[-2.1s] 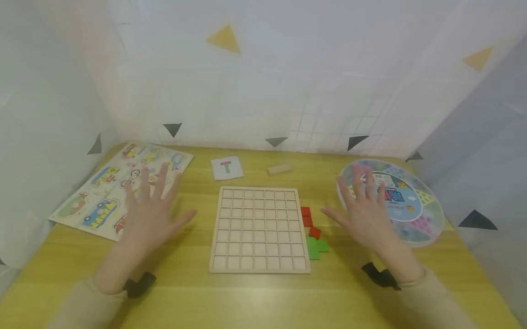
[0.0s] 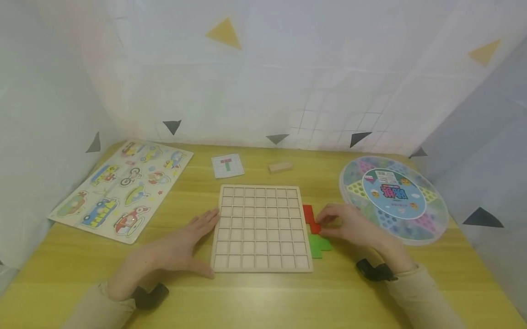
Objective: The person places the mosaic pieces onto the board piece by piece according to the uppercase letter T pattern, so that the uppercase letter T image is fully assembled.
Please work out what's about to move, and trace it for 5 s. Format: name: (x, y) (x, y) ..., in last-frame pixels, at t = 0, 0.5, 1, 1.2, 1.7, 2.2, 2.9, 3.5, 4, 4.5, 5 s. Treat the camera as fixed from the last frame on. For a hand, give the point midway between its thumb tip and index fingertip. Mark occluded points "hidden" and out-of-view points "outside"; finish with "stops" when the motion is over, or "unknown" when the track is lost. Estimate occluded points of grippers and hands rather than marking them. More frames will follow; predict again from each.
red square tile: (315, 228) (316, 229) (316, 229) (315, 227) (293, 214) (265, 204) (248, 197) (249, 200) stops
right hand: (323, 229) (323, 230) (323, 230) (323, 227) (302, 217) (274, 205) (255, 196) stops

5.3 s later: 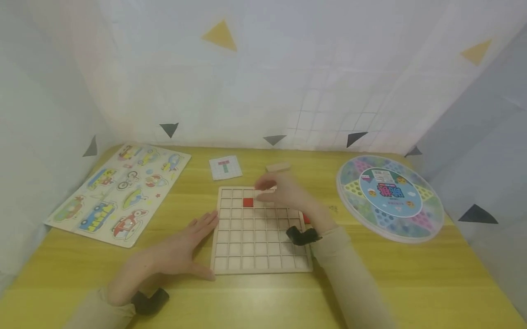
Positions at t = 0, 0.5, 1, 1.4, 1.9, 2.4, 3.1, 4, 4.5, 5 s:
right hand: (261, 193) (296, 194) (317, 205) stops

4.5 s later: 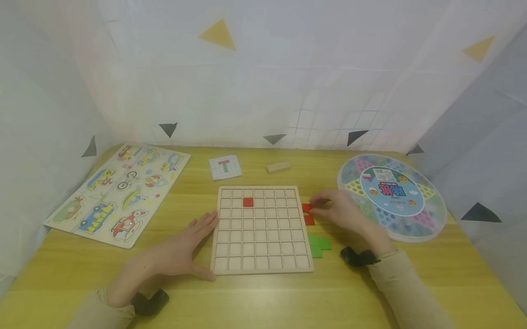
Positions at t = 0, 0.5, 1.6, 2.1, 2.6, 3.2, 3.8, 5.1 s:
red square tile: (307, 207) (309, 204) (282, 196) (259, 196) (256, 199) stops
right hand: (315, 208) (317, 205) (291, 197) (268, 196) (264, 201) stops

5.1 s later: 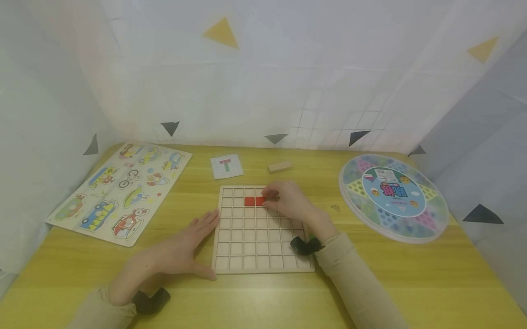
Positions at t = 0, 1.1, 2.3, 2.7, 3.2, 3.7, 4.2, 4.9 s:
red square tile: (311, 221) (311, 221) (310, 221) (310, 220) (310, 219) (310, 219) (310, 219) (311, 208)
right hand: (268, 201) (312, 197) (317, 217) (316, 219) (317, 218) (317, 218) (317, 219) (318, 208)

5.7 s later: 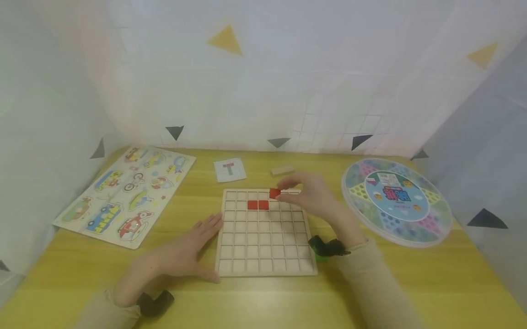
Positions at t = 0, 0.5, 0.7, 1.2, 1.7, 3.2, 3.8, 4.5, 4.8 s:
red square tile: (274, 193) (271, 198) (268, 200) (270, 202) (273, 203) stops
right hand: (282, 194) (278, 198) (275, 201) (276, 203) (278, 203) (280, 203) (296, 190) (330, 220) (330, 231)

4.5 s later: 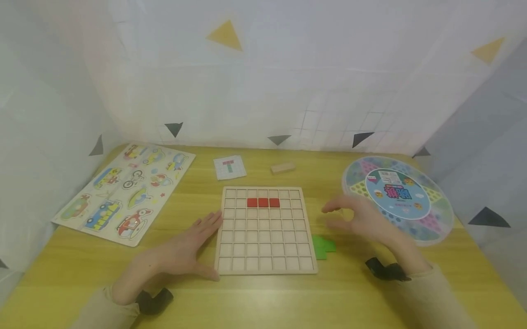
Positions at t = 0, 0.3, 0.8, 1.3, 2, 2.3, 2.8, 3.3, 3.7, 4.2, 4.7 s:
green square tile: (318, 241) (318, 241) (318, 241) (318, 233) (320, 225) (320, 224) (321, 222) (321, 223) (322, 219) (308, 210) (280, 204)
green square tile: (320, 254) (320, 254) (320, 254) (319, 242) (319, 237) stops
right hand: (330, 218) (330, 229) (323, 244) (322, 238) (327, 225) (328, 224) (329, 223) (329, 223) (330, 220) (317, 211) (289, 204)

